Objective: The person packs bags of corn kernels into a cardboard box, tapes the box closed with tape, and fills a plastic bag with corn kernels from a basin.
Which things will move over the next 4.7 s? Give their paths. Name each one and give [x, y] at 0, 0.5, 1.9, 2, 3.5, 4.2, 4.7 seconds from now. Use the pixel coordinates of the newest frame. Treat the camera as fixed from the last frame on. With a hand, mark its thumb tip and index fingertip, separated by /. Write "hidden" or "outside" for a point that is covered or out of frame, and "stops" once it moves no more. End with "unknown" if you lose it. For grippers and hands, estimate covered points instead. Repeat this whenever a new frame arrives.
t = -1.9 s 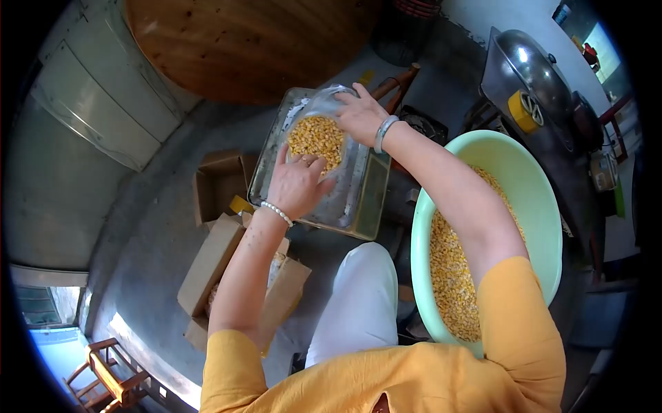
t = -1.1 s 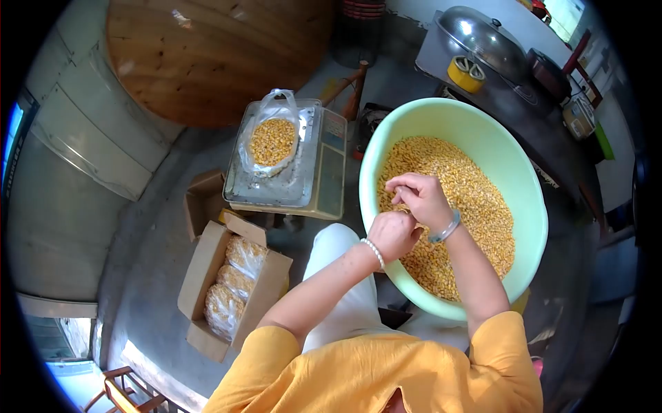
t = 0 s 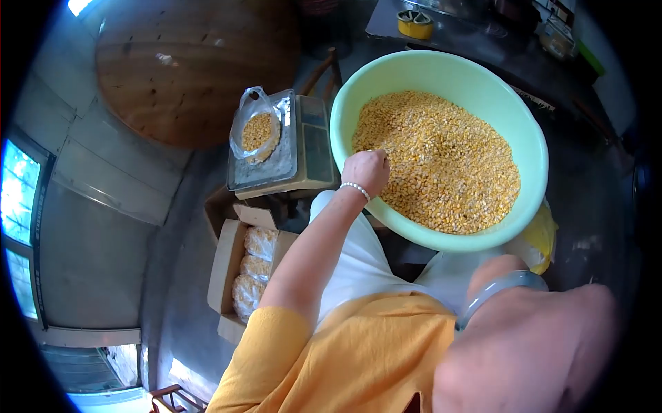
left hand: [384, 162]/[379, 165] [384, 161]/[378, 165] [380, 163]/[378, 167] [381, 164]/[379, 166] [367, 159]/[367, 154] [256, 112]/[255, 112] [274, 119]/[263, 114]

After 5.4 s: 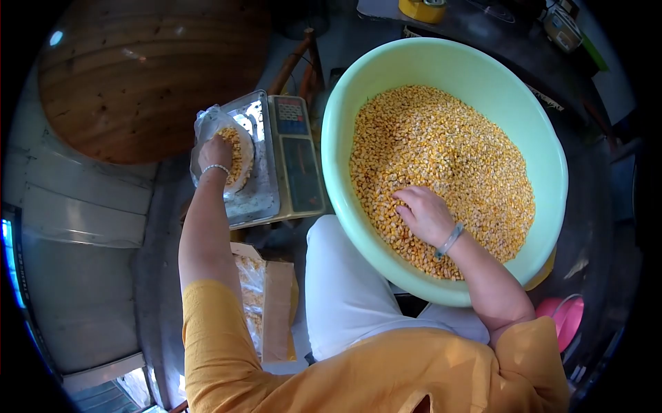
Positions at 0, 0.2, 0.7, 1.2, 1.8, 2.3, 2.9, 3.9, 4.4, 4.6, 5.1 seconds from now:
left hand: [225, 141]/[221, 144] [221, 140]/[217, 144] [403, 176]/[390, 178] [413, 208]/[407, 201] [412, 203]/[408, 198] [412, 204]/[408, 197] [381, 173]/[378, 169] [401, 173]/[393, 174] [385, 135]/[388, 151] [301, 121]/[309, 138] [187, 143]/[204, 139]
right hand: [400, 207]/[398, 196] [400, 207]/[397, 197] [418, 190]/[412, 189] [424, 194]/[416, 190] [423, 193]/[414, 186] [423, 194]/[414, 186] [416, 191]/[412, 188] [420, 194]/[416, 191] [415, 193]/[410, 190] stops

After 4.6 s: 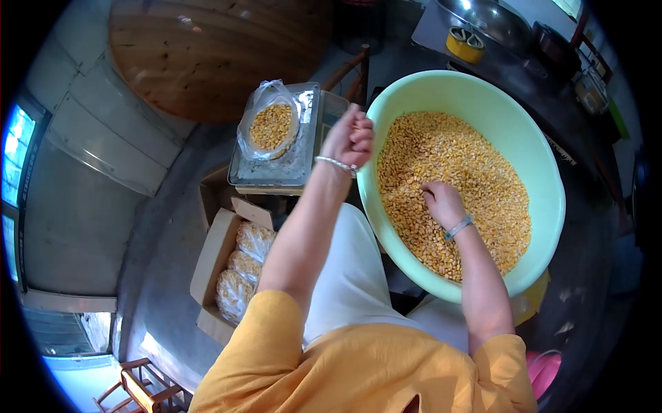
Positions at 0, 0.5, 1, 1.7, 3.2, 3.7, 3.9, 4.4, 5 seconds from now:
left hand: [353, 105]/[357, 117] [243, 105]/[258, 108] [424, 159]/[414, 161] [426, 199]/[425, 185] [425, 194]/[425, 185] [426, 185]/[424, 185] [425, 184]/[424, 182] [429, 193]/[429, 187] [406, 239]/[408, 237]

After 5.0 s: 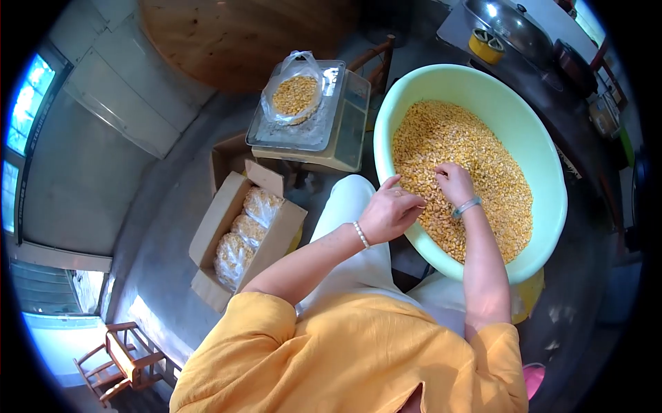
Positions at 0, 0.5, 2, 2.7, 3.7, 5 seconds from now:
clear plastic bag of corn kernels: [294, 94] [294, 94] [303, 93] [298, 94] [429, 94] [451, 172]
left hand: [416, 206]/[418, 204] [273, 119]/[259, 125] [304, 63]/[284, 54] [288, 58]/[286, 57] [452, 26]/[444, 26] [474, 138]/[477, 136]
right hand: [438, 173]/[436, 172] [437, 172]/[437, 172] [437, 173]/[435, 173] [436, 174]/[434, 174] [487, 143]/[492, 132] [485, 143]/[475, 141]

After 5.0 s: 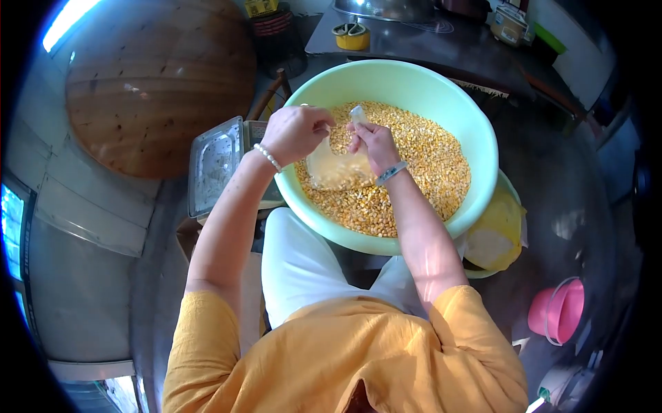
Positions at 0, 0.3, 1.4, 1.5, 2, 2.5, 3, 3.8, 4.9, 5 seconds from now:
clear plastic bag of corn kernels: [335, 165] [338, 165] [343, 187] [343, 187] [345, 190] [342, 188] [344, 185] [346, 188] [353, 180] [356, 181]
left hand: [323, 129]/[328, 125] [354, 121]/[358, 125] [330, 164]/[333, 162] [332, 157]/[336, 152] [329, 159]/[336, 154] [335, 158]/[339, 157] [319, 156]/[319, 153] [336, 150]/[337, 146] [355, 160]/[354, 161] [358, 156]/[360, 158]
right hand: [356, 124]/[347, 128] [344, 139]/[346, 146] [329, 147]/[324, 155] [336, 140]/[329, 154] [337, 157]/[333, 156] [339, 153]/[338, 149] [347, 145]/[349, 146] [338, 158]/[337, 159] [379, 112]/[368, 118] [384, 111]/[373, 116]

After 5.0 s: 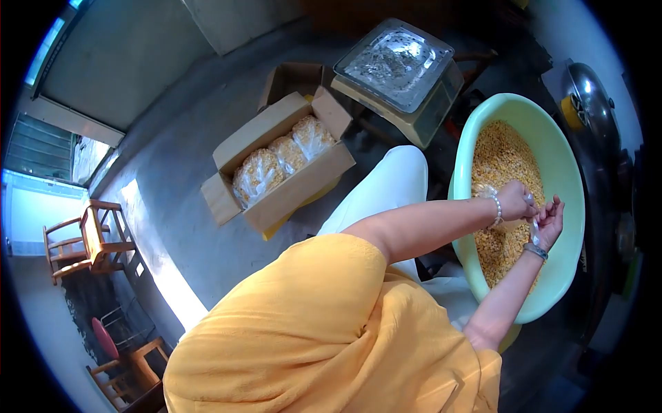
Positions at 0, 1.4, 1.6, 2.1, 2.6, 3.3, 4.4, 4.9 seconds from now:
clear plastic bag of corn kernels: [504, 215] [293, 142] [293, 148] stops
left hand: [534, 211]/[531, 213] [282, 110]/[284, 108] [281, 124]/[284, 120] [285, 138]/[285, 134] [288, 153]/[281, 149] [289, 161]/[278, 142] [277, 159]/[276, 156] [290, 159]/[282, 142]
right hand: [562, 203]/[554, 194] [547, 195]/[540, 189] [542, 194]/[535, 188] [535, 193]/[529, 188] [532, 191]/[525, 188] [528, 192]/[522, 188] [504, 188]/[501, 185] [488, 197]/[485, 195]

